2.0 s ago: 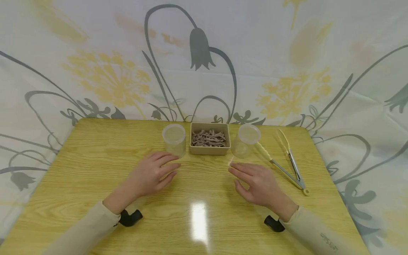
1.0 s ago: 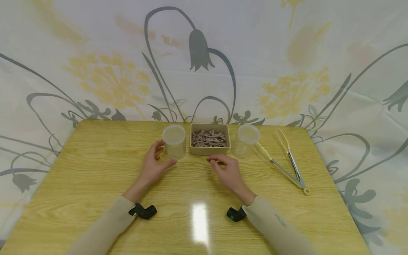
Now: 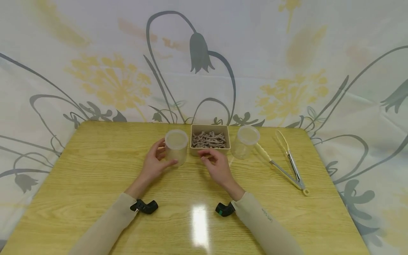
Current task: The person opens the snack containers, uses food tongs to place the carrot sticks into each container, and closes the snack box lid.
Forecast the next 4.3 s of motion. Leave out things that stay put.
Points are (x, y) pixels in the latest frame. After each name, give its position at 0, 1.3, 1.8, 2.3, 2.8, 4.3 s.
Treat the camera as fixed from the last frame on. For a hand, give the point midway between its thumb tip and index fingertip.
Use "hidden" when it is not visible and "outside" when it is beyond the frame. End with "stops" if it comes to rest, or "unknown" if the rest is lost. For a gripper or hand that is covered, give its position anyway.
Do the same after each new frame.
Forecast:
clear plastic jar: (177, 150) (188, 174) (192, 177) stops
round clear plastic lid: (177, 139) (202, 166) (209, 170) stops
left hand: (174, 149) (192, 173) (197, 176) (198, 177) (198, 179) (195, 178)
right hand: (202, 155) (210, 165) (208, 166) (210, 166) (208, 169) (210, 170)

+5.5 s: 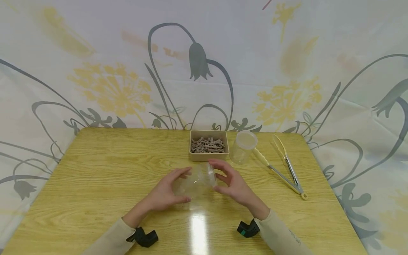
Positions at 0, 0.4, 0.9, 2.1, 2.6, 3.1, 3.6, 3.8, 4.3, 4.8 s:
clear plastic jar: (191, 183) (188, 177) (184, 170) (182, 166) stops
round clear plastic lid: (211, 175) (215, 173) (213, 175) (203, 175) (203, 174) (200, 172) stops
left hand: (194, 182) (188, 176) (186, 169) (185, 167) (184, 167) (174, 157) (183, 149) (195, 150) (230, 173) (230, 177)
right hand: (212, 174) (215, 171) (216, 172) (211, 175) (212, 173) (218, 166) (238, 154) (247, 147) (249, 140) (248, 144)

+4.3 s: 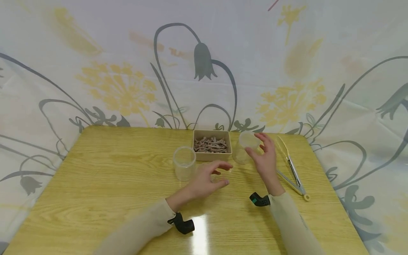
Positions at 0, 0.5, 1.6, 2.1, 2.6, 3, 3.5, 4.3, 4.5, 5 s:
clear plastic jar: (245, 149) (245, 151) (236, 172) (233, 175) (229, 178) stops
round clear plastic lid: (249, 140) (250, 142) (251, 165) (250, 172) (244, 175) stops
left hand: (232, 172) (233, 176) (231, 173) (230, 176) (231, 180) stops
right hand: (251, 141) (251, 144) (253, 166) (252, 167) (243, 169) (241, 173) (242, 171) (244, 173) (244, 166) (240, 172)

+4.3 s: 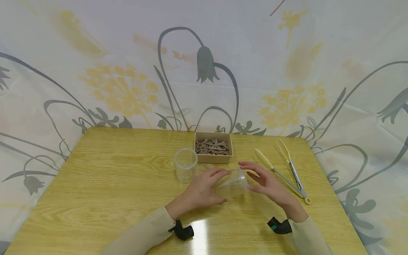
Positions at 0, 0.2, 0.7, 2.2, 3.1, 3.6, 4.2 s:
clear plastic jar: (229, 183) (229, 183) (229, 182) (234, 175) (234, 170) stops
round clear plastic lid: (244, 181) (244, 179) (243, 179) (254, 176) (251, 176) stops
left hand: (231, 185) (231, 184) (231, 184) (234, 174) (234, 168) (237, 167) (237, 165)
right hand: (245, 175) (245, 168) (241, 174) (253, 171) (253, 174) (254, 173) (275, 164)

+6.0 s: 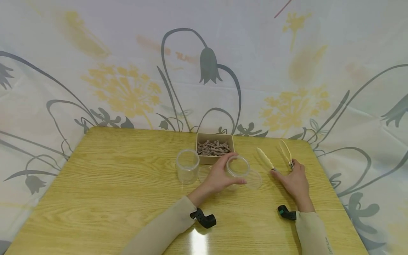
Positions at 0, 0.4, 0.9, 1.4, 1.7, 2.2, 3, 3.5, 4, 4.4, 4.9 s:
yellow-tipped metal tongs: (288, 171) (287, 172) (287, 172) (287, 171) (287, 168) (281, 155) (258, 145) (252, 143) (248, 142) (252, 140) (261, 137)
brownish snack stick: hidden hidden hidden hidden hidden hidden hidden hidden hidden (215, 143) (220, 134)
right hand: (283, 164) (283, 165) (283, 166) (283, 166) (283, 163) (274, 153) (252, 146) (244, 145) (242, 145) (245, 143) (253, 139)

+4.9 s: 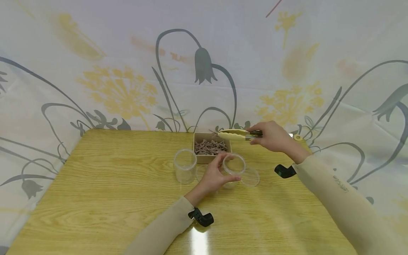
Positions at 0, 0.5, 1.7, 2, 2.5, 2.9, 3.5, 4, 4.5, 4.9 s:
yellow-tipped metal tongs: (257, 135) (279, 146) (278, 154) (278, 154) (278, 154) (269, 151) (266, 150) (268, 145) (260, 139) (248, 140)
brownish snack stick: (216, 133) (231, 144) (233, 163) (232, 161) (233, 164) hidden hidden hidden hidden hidden
right hand: (249, 137) (272, 147) (270, 160) (270, 158) (270, 159) (263, 158) (260, 156) (261, 150) (253, 141) (243, 143)

